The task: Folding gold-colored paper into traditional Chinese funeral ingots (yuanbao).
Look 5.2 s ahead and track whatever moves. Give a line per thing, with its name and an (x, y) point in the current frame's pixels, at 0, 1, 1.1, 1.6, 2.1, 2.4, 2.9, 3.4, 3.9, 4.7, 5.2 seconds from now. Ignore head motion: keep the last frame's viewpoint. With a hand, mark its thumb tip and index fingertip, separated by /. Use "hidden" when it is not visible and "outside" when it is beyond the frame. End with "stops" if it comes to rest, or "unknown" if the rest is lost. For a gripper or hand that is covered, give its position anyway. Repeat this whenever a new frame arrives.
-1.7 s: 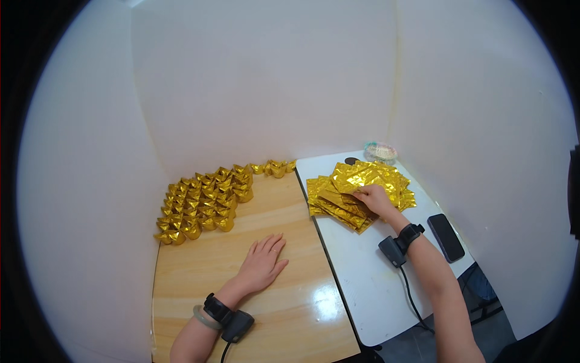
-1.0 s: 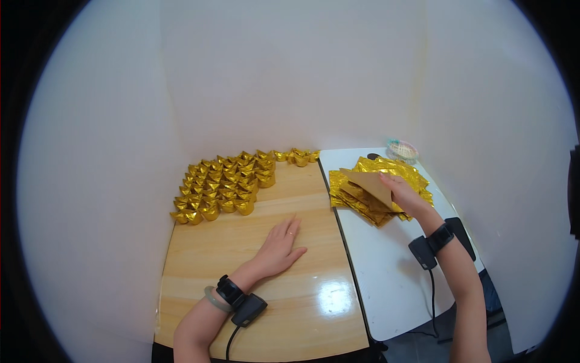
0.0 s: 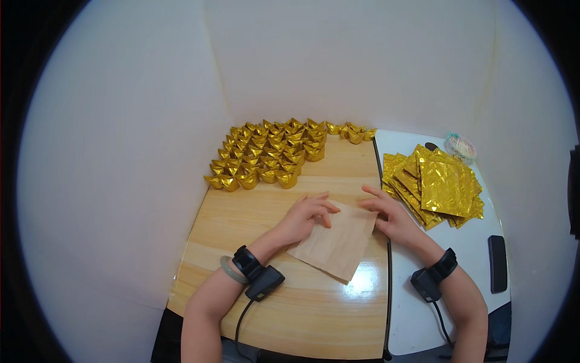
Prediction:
gold foil paper sheet: (336, 240) (346, 198) (347, 206) (346, 210) (349, 209) (339, 235) (354, 215) (345, 205) (344, 210) (337, 210) (342, 219)
left hand: (314, 220)/(328, 226) (316, 197)/(317, 180) (319, 198)/(325, 188) (322, 199)/(324, 196) (327, 207)/(331, 199) (328, 209)/(329, 195) (336, 225)/(340, 214) (314, 192)/(314, 188) (334, 229)/(340, 208) (330, 232)/(332, 225) (335, 231)/(335, 224)
right hand: (371, 222)/(361, 204) (362, 219)/(376, 176) (368, 216)/(372, 190) (374, 199)/(372, 195) (370, 208)/(368, 205) (360, 223)/(351, 212) (373, 201)/(370, 194) (377, 200)/(380, 198) (368, 212)/(370, 200) (361, 237)/(358, 226) (358, 233)/(358, 221)

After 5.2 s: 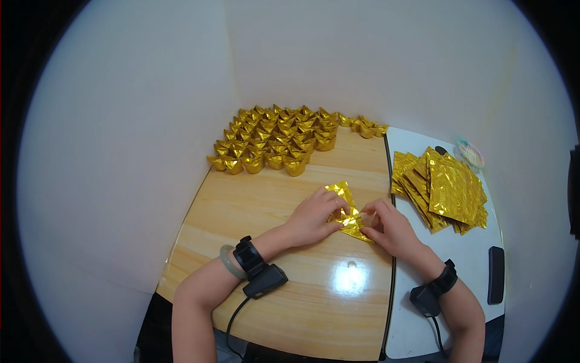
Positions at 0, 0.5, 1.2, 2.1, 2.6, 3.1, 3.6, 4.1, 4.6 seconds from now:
gold foil paper sheet: (349, 213) (352, 217) (346, 224) (351, 233) (354, 226) (350, 218) (346, 227) (350, 221) (356, 224)
left hand: (341, 224)/(341, 218) (329, 222)/(335, 222) (330, 235)/(347, 227) (338, 239)/(346, 217) (343, 221)/(346, 204) (338, 213)/(343, 201) (334, 220)/(345, 208) (342, 226)/(353, 205) (338, 226)/(339, 221)
right hand: (364, 229)/(366, 216) (387, 217)/(376, 196) (366, 232)/(365, 222) (358, 225)/(365, 213) (369, 220)/(363, 204) (382, 239)/(362, 221) (374, 239)/(362, 228) (368, 222)/(368, 216) (380, 221)/(377, 215)

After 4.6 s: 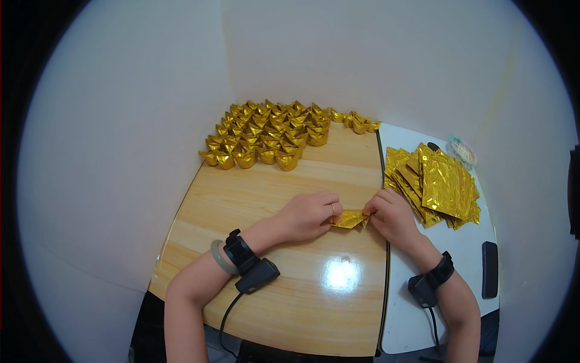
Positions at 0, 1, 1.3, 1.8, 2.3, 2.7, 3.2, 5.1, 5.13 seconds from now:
gold foil paper sheet: (349, 220) (341, 226) (342, 225) (341, 226) (337, 223) (341, 222) stops
left hand: (330, 222)/(332, 216) (328, 248)/(347, 206) unknown
right hand: (373, 217)/(370, 211) (359, 238)/(354, 211) (362, 236)/(364, 203) (346, 261)/(366, 207) (326, 262)/(349, 211) (326, 255)/(352, 206) (331, 254)/(354, 206) (347, 255)/(366, 203) (348, 254)/(367, 203)

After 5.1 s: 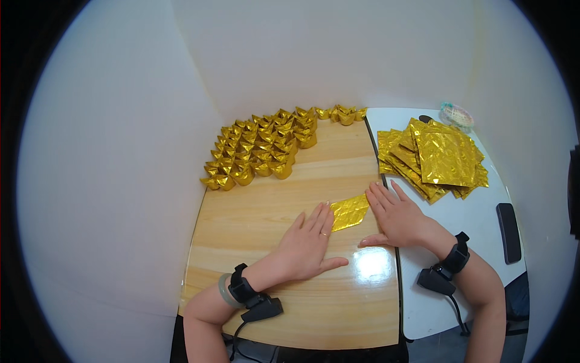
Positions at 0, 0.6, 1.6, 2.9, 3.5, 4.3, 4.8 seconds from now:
gold foil paper sheet: (348, 212) (342, 213) (348, 228) (351, 225) (355, 223) (352, 235) (344, 227)
left hand: (345, 261)/(328, 210) (339, 239)/(338, 208) (340, 247)/(335, 237) (336, 234)/(346, 225) (337, 235)/(350, 220) (344, 245)/(342, 225) (341, 251)/(341, 224)
right hand: (359, 246)/(370, 192) (354, 241)/(362, 192) (362, 242)/(364, 221) (359, 218)/(365, 209) (377, 210)/(380, 197) (380, 247)/(361, 233) (355, 231)/(362, 229)

